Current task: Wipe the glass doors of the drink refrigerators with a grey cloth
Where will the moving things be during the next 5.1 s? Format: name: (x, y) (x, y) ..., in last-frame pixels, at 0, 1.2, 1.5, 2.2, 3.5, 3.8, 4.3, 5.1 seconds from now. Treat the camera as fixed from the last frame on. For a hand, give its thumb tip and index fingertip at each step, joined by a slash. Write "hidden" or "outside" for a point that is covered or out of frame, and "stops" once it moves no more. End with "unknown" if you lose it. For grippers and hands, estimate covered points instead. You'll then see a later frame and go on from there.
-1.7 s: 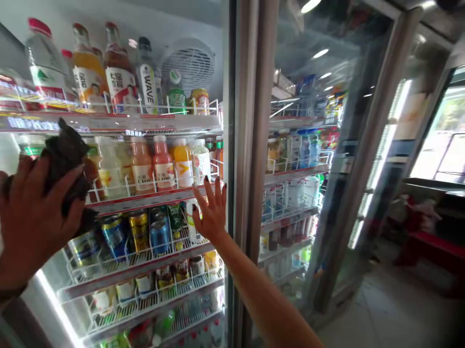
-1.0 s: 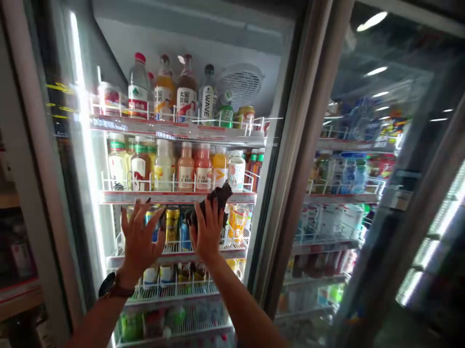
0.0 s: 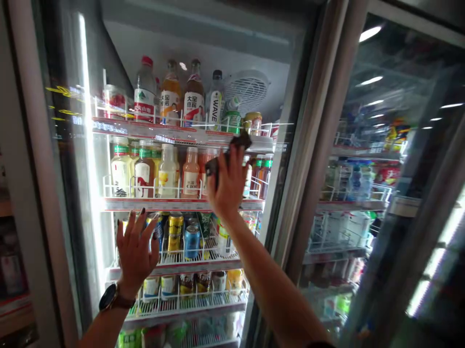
dark grey cloth: (228, 157) (246, 162) (226, 184) (188, 225) (248, 201) (231, 276) (233, 190) (191, 281)
left hand: (154, 235)/(155, 220) (160, 264)/(167, 250) (158, 274)/(168, 261) (153, 273)/(158, 259) (157, 269)/(163, 256) stops
right hand: (212, 180)/(220, 155) (228, 191)/(229, 168) unknown

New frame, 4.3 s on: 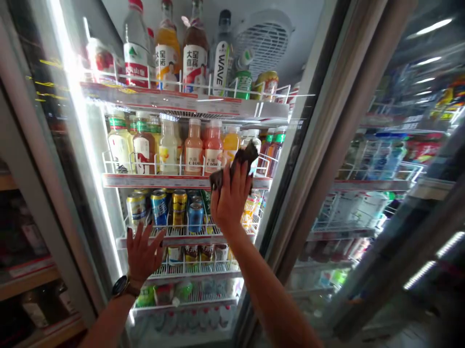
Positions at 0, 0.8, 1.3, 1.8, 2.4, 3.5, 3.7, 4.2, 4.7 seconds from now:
dark grey cloth: (236, 165) (193, 252) (207, 237) (239, 201) (251, 184) (224, 96) (161, 173) (165, 111) (139, 116)
right hand: (216, 195)/(227, 171) (185, 258)/(182, 240) (197, 246)/(196, 225) (223, 219)/(233, 197) (231, 204)/(247, 182) (198, 131)/(213, 92) (155, 200)/(145, 176) (153, 148)/(143, 112) (242, 177)/(253, 146)

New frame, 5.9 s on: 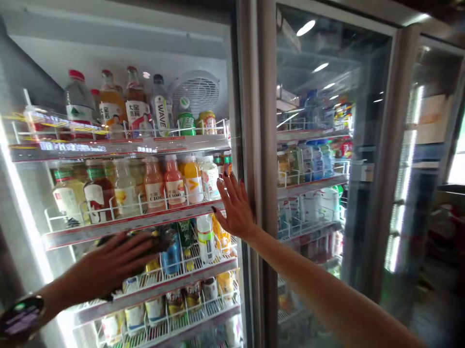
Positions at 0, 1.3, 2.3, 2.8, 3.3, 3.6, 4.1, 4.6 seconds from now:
dark grey cloth: (142, 247) (167, 285) (195, 284) (163, 220) (141, 210) (178, 324) (131, 286) (78, 238)
left hand: (140, 266)/(159, 250) (154, 301)/(178, 289) (186, 299)/(201, 282) (177, 236)/(183, 213) (152, 232)/(164, 211) (164, 329)/(187, 318) (138, 301)/(147, 282) (97, 266)/(87, 241)
right hand: (212, 209)/(219, 183) (219, 251)/(221, 231) stops

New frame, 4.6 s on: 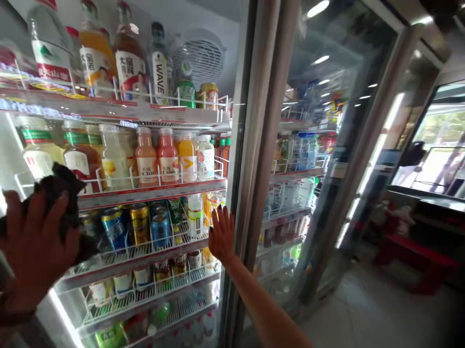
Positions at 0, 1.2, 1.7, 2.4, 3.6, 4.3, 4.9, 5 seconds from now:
dark grey cloth: (60, 208) hidden (197, 327) outside (179, 344) outside outside outside
right hand: (211, 229)/(213, 212) (220, 275)/(221, 269) (220, 274)/(220, 270) (222, 286)/(219, 276) (217, 294)/(222, 287) stops

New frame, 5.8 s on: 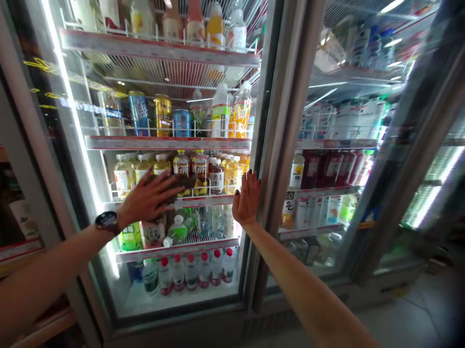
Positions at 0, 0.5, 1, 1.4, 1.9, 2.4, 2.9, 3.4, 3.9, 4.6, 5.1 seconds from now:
dark grey cloth: (169, 189) (192, 248) (213, 220) (188, 152) (165, 223) (154, 255) (130, 206) (161, 187) (204, 213) (208, 171) (236, 169)
left hand: (169, 207)/(181, 194) (188, 250)/(207, 246) (207, 233)/(222, 223) (192, 176)/(204, 158) (157, 233)/(174, 227) (148, 260)/(165, 253) (137, 224)/(141, 207) (167, 207)/(175, 191) (206, 224)/(213, 207) (133, 213)/(130, 193) (138, 240)/(133, 225)
right hand: (237, 193)/(245, 176) (237, 193)/(245, 175) (238, 193)/(246, 175) (237, 193)/(245, 176) (238, 193)/(245, 176) (238, 194)/(246, 176) (238, 194)/(246, 176) (238, 193)/(246, 176) (223, 212)/(230, 191) (198, 193)/(202, 174) (217, 188)/(229, 169)

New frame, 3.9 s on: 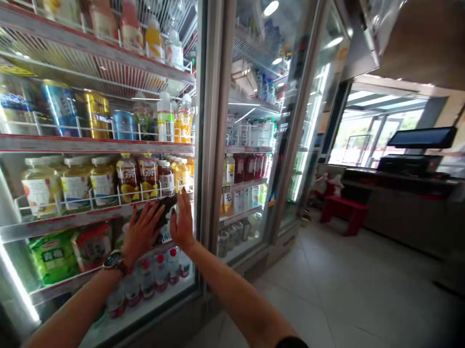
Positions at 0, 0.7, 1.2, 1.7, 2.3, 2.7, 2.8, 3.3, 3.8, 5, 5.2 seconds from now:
dark grey cloth: (156, 215) (158, 175) (183, 172) (173, 221) (136, 243) (68, 136) (62, 209) (47, 45) (92, 104) (137, 225) (159, 121)
left hand: (159, 226)/(164, 208) (64, 230)/(59, 206) (73, 263)/(65, 245) unknown
right hand: (175, 211)/(179, 190) (149, 197)/(152, 177) (168, 190)/(177, 172) (169, 230)/(167, 216) (147, 242)/(129, 243) (81, 166)/(53, 138) (88, 223)/(55, 216) (57, 93)/(39, 57) (113, 136)/(92, 117) (152, 212)/(144, 205) (161, 148)/(149, 133)

